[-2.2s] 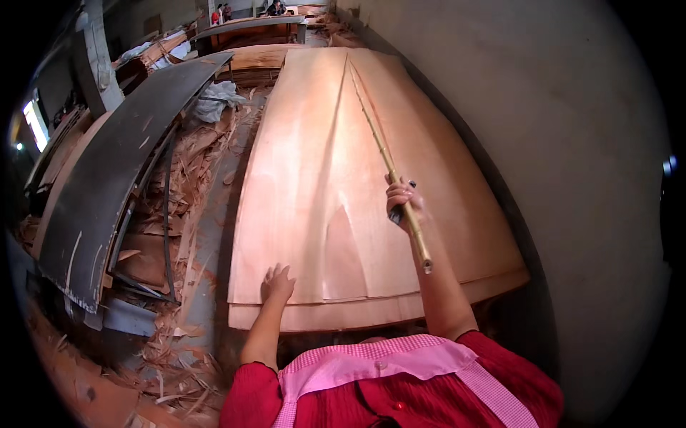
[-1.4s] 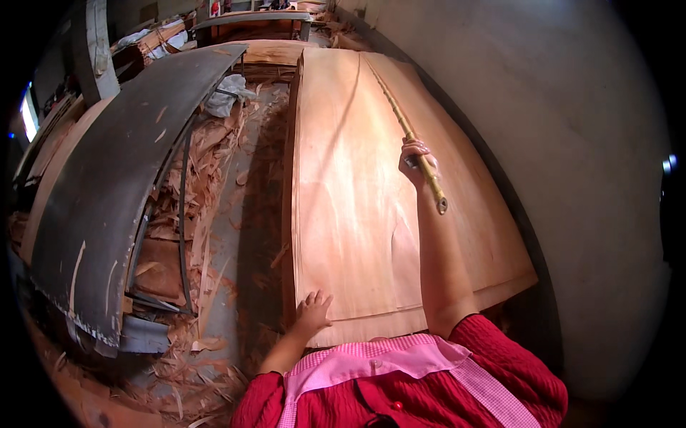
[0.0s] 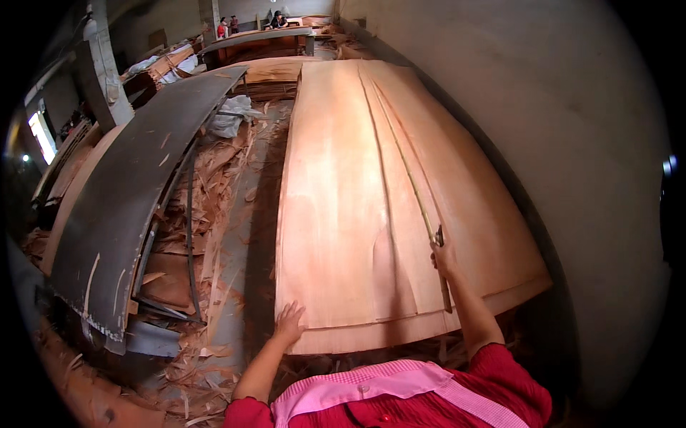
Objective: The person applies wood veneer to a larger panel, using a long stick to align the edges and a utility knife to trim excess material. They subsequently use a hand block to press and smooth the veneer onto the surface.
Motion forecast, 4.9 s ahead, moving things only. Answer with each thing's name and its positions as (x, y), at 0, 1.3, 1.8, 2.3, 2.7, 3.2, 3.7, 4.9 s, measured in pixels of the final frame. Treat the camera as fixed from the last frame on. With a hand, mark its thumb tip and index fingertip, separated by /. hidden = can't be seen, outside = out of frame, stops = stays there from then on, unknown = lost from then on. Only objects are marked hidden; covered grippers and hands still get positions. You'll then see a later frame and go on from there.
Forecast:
long bamboo stick: (416, 193) (360, 164) (365, 159) (367, 164) (363, 164) (362, 170) (181, 204) (76, 246)
black utility knife: (439, 238) (378, 209) (385, 201) (388, 214) (383, 210) (383, 227) (230, 264) (87, 273)
right hand: (432, 243)/(431, 245) (369, 215)/(369, 219) (376, 207)/(378, 213) (378, 217)/(380, 224) (373, 215)/(375, 221) (373, 231)/(375, 236) (220, 271)/(221, 267) (85, 275)/(88, 279)

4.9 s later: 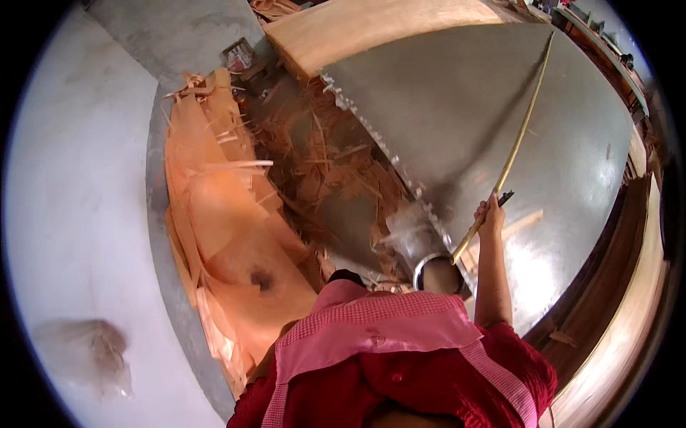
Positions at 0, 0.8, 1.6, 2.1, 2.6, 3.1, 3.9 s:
long bamboo stick: (516, 148) (366, 25) (314, 16) (322, 12) (342, 15) (340, 16) (329, 11)
black utility knife: (503, 200) (356, 54) (299, 41) (302, 34) (298, 42) (295, 41) (289, 43)
large thin veneer sheet: (370, 24) (370, 24) (370, 24) (370, 24) (308, 27) (308, 26) (333, 13)
left hand: (305, 328)/(302, 319) (259, 136)/(261, 134) (231, 76)/(232, 78) (256, 41)/(257, 40) (266, 30)/(263, 27) (263, 26)/(263, 27) (301, 37)/(303, 38)
right hand: (494, 193)/(490, 200) (346, 54)/(348, 57) (295, 41)/(294, 44) (300, 35)/(299, 37) (295, 45)/(297, 47) (291, 42)/(293, 45) (288, 43)/(285, 45)

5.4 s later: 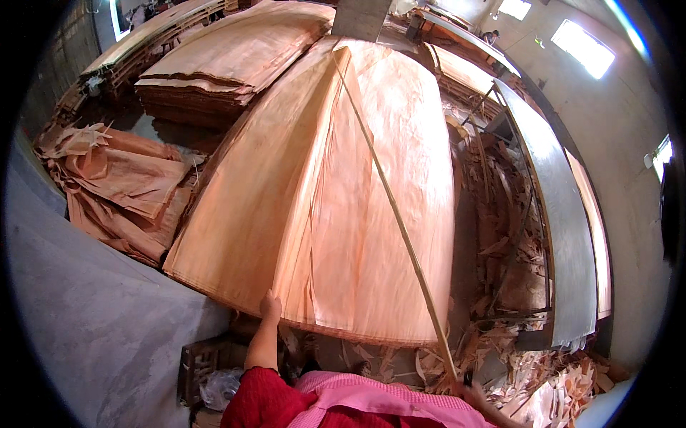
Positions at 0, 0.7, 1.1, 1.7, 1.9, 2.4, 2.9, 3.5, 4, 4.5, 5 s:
long bamboo stick: (397, 214) (383, 218) (356, 191) (367, 200) (379, 207) (416, 253) (435, 270) (409, 252) (387, 348) (493, 372) (568, 365)
black utility knife: (467, 380) (415, 309) (387, 271) (374, 298) (379, 308) (409, 341) (429, 418) (399, 352) (392, 356) (497, 382) (565, 377)
large thin veneer sheet: (370, 193) (366, 194) (364, 191) (379, 198) (382, 208) (402, 229) (406, 221) (409, 229) (422, 234) (461, 242) (525, 251)
left hand: (278, 296)/(272, 293) (278, 298)/(270, 293) (277, 298)/(269, 293) (289, 300)/(283, 298) (295, 304)/(288, 302) (349, 320)/(353, 310) (345, 308)/(335, 296) (358, 317)/(358, 309) (419, 322)/(423, 305) (501, 311)/(501, 294) (572, 316)/(572, 300)
right hand: (457, 383)/(455, 390) (440, 385)/(437, 392) (377, 272)/(378, 280) (362, 297)/(360, 298) (368, 309)/(365, 309) (400, 341)/(400, 345) (425, 414)/(424, 414) (396, 350)/(392, 354) (385, 356)/(383, 361) (489, 385)/(487, 378) (565, 375)/(563, 370)

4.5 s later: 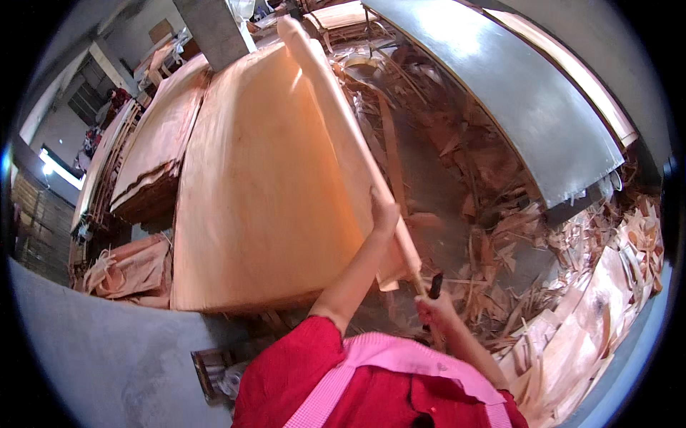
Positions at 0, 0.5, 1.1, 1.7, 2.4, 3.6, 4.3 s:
long bamboo stick: (417, 280) (584, 222) (618, 180) (618, 182) (617, 187) (611, 107) (633, 139)
black utility knife: (434, 291) (581, 242) (619, 191) (616, 187) (605, 165) (631, 159) hidden
large thin veneer sheet: (348, 160) (462, 122) (523, 107) (546, 112) (541, 104) (552, 107) (552, 107)
left hand: (391, 202)/(377, 184) (541, 151)/(523, 132) (589, 135)/(574, 123) (555, 175)/(544, 165) (547, 164)/(534, 155) (545, 170)/(532, 158) (548, 171)/(535, 159)
right hand: (417, 299)/(416, 289) (577, 238)/(570, 231) (614, 192)/(609, 185) (613, 191)/(611, 189) (602, 168)/(603, 171) (631, 162)/(630, 157) unknown

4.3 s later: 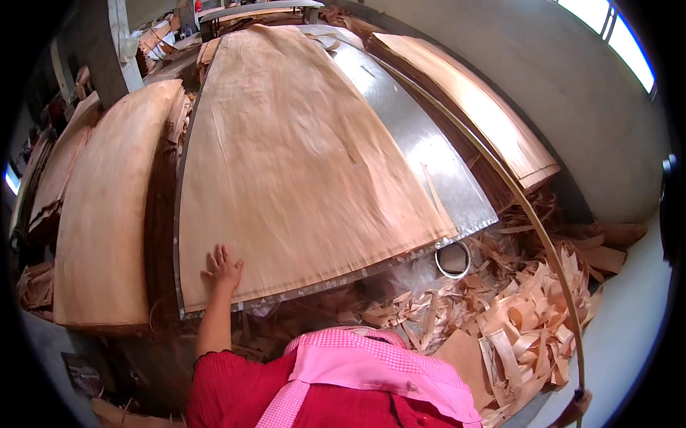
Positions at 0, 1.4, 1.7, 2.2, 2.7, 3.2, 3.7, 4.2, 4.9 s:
long bamboo stick: (514, 187) (269, 148) stops
black utility knife: (578, 397) (456, 250) (459, 272) (515, 260) (461, 265) (456, 266) (444, 272) (510, 234) (522, 176)
large thin veneer sheet: (295, 160) (268, 161) stops
white paper tape strip: hidden hidden (420, 266) (480, 267) (452, 268) (440, 267) (413, 307) (506, 232) (516, 175)
left hand: (242, 262)/(223, 247) (384, 311)/(381, 310) (422, 270)/(418, 268) (448, 273)/(448, 268) (446, 268)/(444, 272) (429, 271)/(424, 274) (382, 327)/(377, 326) (437, 224)/(431, 211) (528, 159)/(515, 142)
right hand: (578, 389)/(585, 388) (447, 250)/(442, 250) (453, 276)/(449, 277) (510, 265)/(504, 264) (461, 273)/(456, 271) (450, 267)/(447, 261) (447, 278)/(438, 273) (504, 234)/(501, 236) (518, 176)/(517, 177)

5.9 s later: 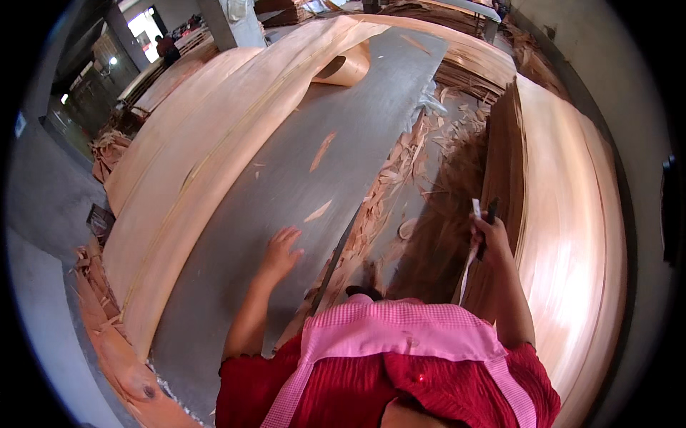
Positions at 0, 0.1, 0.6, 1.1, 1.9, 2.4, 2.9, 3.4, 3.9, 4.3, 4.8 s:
black utility knife: (489, 223) (473, 182) (453, 65) (374, 68) (371, 57) (368, 50) (379, 25) (401, 9) outside outside (415, 45)
large thin veneer sheet: (198, 166) (198, 166) (242, 137) (238, 138) (262, 128) (266, 107) (262, 108) (257, 101) (264, 101) (271, 94) (270, 106)
white paper tape strip: (471, 257) (464, 212) (444, 99) (399, 84) (391, 71) (386, 66) (383, 48) (394, 5) outside outside (404, 49)
curled wide veneer strip: (352, 68) (352, 68) (352, 68) (352, 68) (350, 59) (345, 54) (352, 35) (380, 26) (393, 0) outside (390, 53)
left hand: (301, 249)/(299, 230) (307, 211)/(304, 198) (264, 132)/(259, 126) (234, 111)/(229, 114) (286, 126)/(278, 118) (269, 113)/(267, 114) (248, 100)/(248, 102) (287, 88)/(279, 72) (275, 76)/(269, 75) (279, 61)/(275, 63) (344, 78)/(343, 75)
right hand: (477, 216)/(474, 217) (462, 179)/(460, 181) (444, 72)/(444, 74) (367, 65)/(363, 68) (366, 54)/(363, 55) (361, 47)/(358, 50) (372, 24)/(370, 26) (394, 11)/(392, 11) outside outside (408, 48)/(409, 48)

